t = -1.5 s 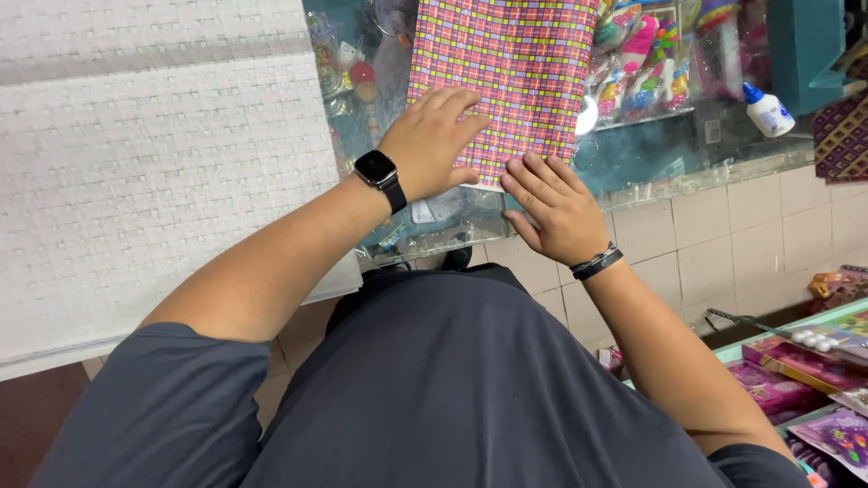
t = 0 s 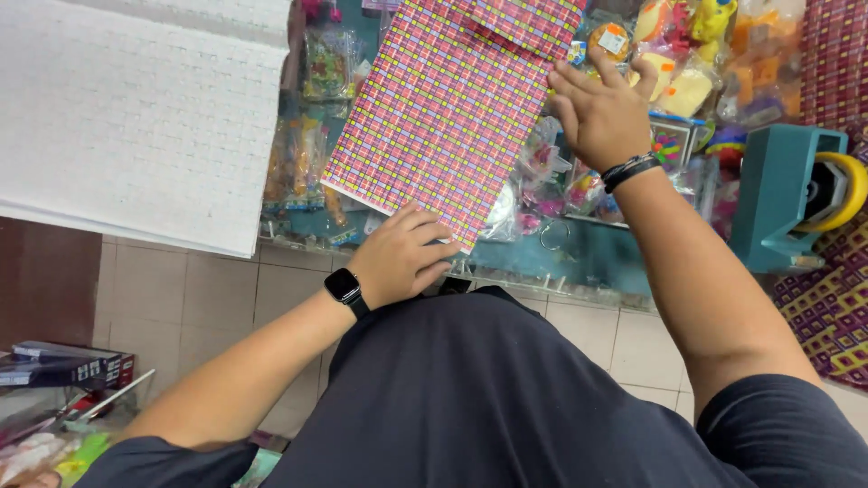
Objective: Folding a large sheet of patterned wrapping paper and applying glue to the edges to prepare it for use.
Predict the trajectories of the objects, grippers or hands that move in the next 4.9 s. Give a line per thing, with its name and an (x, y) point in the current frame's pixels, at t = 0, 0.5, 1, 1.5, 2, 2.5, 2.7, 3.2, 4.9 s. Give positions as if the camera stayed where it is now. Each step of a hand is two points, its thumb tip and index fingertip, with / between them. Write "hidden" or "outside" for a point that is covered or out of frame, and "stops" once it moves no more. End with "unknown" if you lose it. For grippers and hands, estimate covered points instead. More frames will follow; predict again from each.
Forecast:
folded pink plaid wrapping paper: (454, 88) (488, 37) (524, 52) (493, 50) (493, 50) (493, 50) (493, 50) (464, 71) outside
left hand: (453, 263)/(461, 249) (408, 184)/(387, 189) (396, 178)/(380, 129) (397, 187)/(377, 135) (434, 181)/(408, 112) (404, 205)/(356, 139) (391, 218)/(346, 153) (406, 248)/(378, 197) unknown
right hand: (555, 95)/(550, 77) (539, 95)/(571, 73) (603, 111)/(640, 84) (672, 48)/(733, 26) (442, 158)/(460, 81) (625, 9)/outside (639, 3)/outside (513, 127)/(512, 160) outside

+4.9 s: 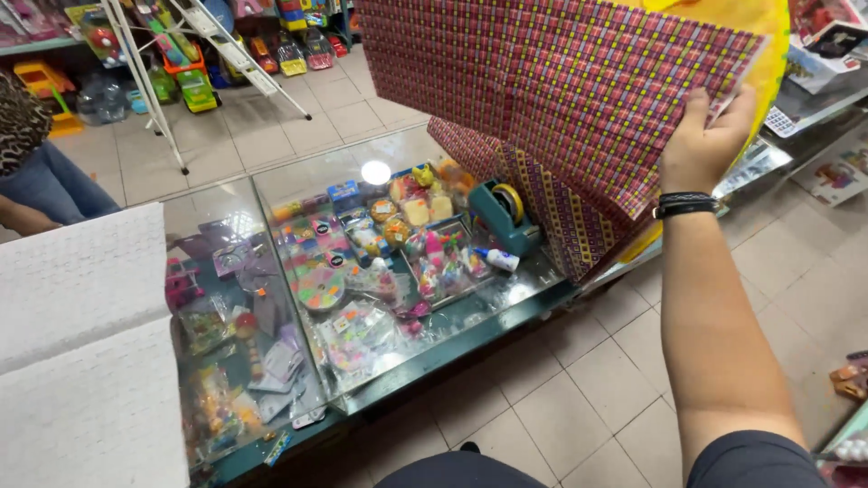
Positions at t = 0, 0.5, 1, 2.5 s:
folded pink plaid wrapping paper: (549, 88) (583, 117) (589, 140) (535, 152)
right hand: (703, 89)/(712, 80) (677, 156)/(685, 152) (641, 235)/(649, 235) (591, 276)/(587, 259)

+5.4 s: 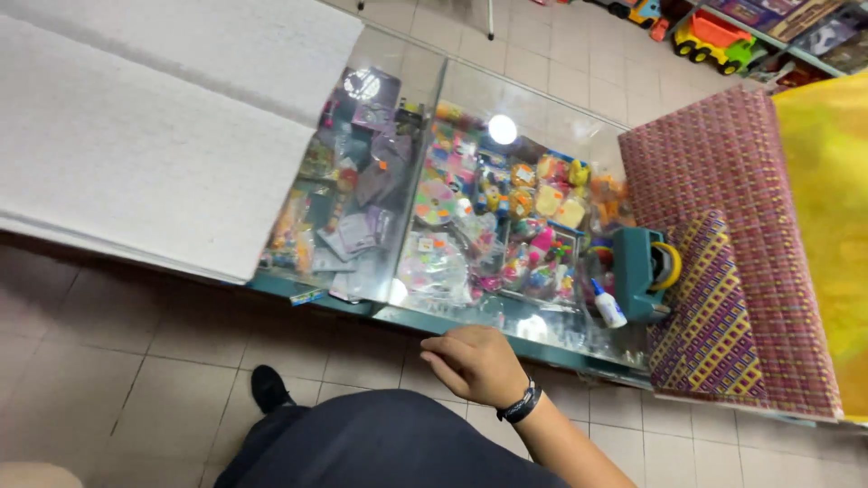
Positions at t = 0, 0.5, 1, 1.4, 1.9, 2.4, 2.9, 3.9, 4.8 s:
white-backed plaid wrapping paper sheet: (149, 88) (149, 88) (149, 88) (149, 88) (176, 79) (207, 91) (380, 151) (483, 194) (468, 211)
white glue bottle with blue cap: (608, 306) (608, 306) (608, 306) (608, 306) (608, 306) (608, 306) (608, 300) (734, 227) (715, 291)
right hand: (426, 354)/(425, 348) (173, 273)/(169, 254) (175, 262)/(178, 204) (198, 273)/(198, 247) (206, 277)/(207, 234) (391, 264)/(400, 244) (591, 310)/(617, 292) (742, 223)/(720, 214) (734, 301)/(702, 275)

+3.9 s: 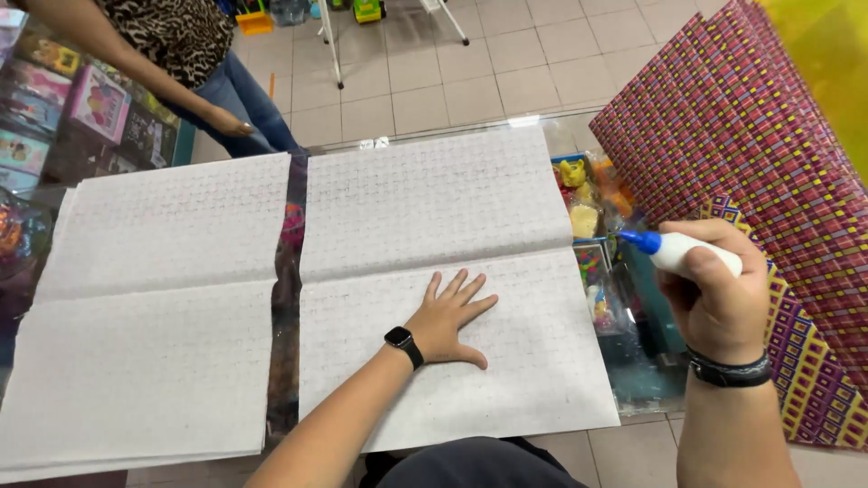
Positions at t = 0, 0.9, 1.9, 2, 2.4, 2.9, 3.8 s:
white-backed plaid wrapping paper sheet: (441, 268) (427, 297) (415, 329) (416, 324) stops
white glue bottle with blue cap: (689, 253) (616, 435) (600, 276) (588, 238) (558, 173) (548, 167) (560, 198)
left hand: (489, 371)/(497, 297) (420, 453)/(432, 400) (482, 356)/(482, 305) (511, 314)/(507, 272) (529, 279)/(524, 206) (528, 283)/(520, 195) (529, 272)/(520, 190)
right hand: (694, 249)/(671, 234) (636, 458)/(626, 380) (593, 262)/(595, 266) (578, 226)/(584, 230) (538, 169)/(554, 175) (527, 168)/(542, 172) (540, 195)/(553, 200)

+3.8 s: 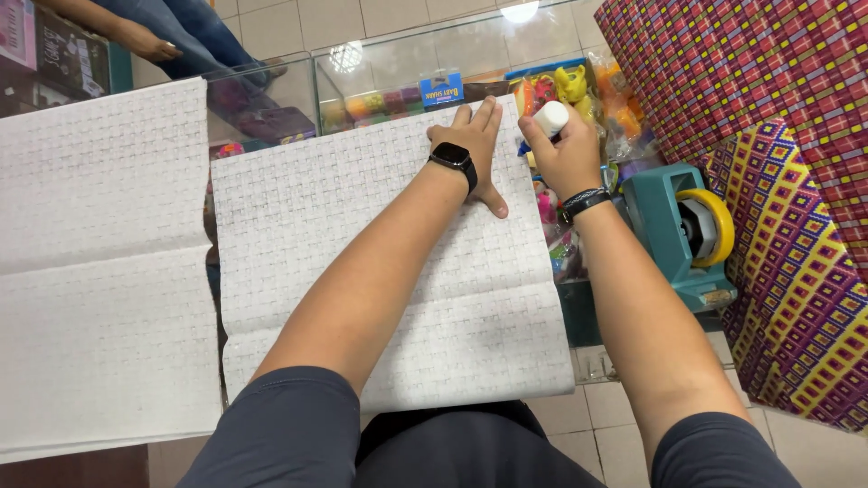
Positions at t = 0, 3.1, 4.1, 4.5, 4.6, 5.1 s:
white-backed plaid wrapping paper sheet: (387, 278) (402, 205) (371, 226) stops
white glue bottle with blue cap: (547, 122) (652, 307) (318, 332) (311, 342) (311, 340) (353, 343)
left hand: (507, 218)/(497, 111) (410, 210)/(411, 175) (262, 354)/(277, 274) stops
right hand: (521, 118)/(538, 124) (643, 297)/(628, 298) (259, 353)/(286, 341) (254, 357)/(277, 355) (251, 359)/(276, 362) (292, 355)/(314, 364)

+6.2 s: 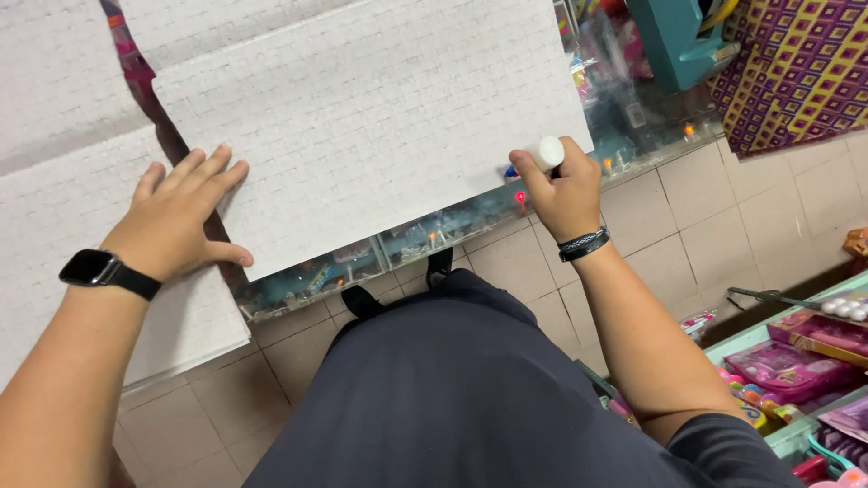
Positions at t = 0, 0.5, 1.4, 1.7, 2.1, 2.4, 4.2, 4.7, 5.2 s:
white-backed plaid wrapping paper sheet: (366, 88) (366, 88) (394, 52) (403, 40) (388, 31) (379, 30) (428, 18) (438, 49) (437, 66)
white glue bottle with blue cap: (540, 156) (606, 134) (634, 83) stops
left hand: (247, 266)/(242, 167) (251, 267)/(241, 166) (289, 145)/(183, 87) (289, 152)/(191, 92) (199, 83)/(166, 96) (159, 61)/(158, 66) unknown
right hand: (516, 155)/(550, 177) (588, 128)/(611, 149) (621, 70)/(652, 61) (440, 90)/(435, 30) (364, 116)/(348, 41) (356, 116)/(345, 35) (380, 81)/(382, 45) (397, 137)/(409, 119) (389, 153)/(430, 150)

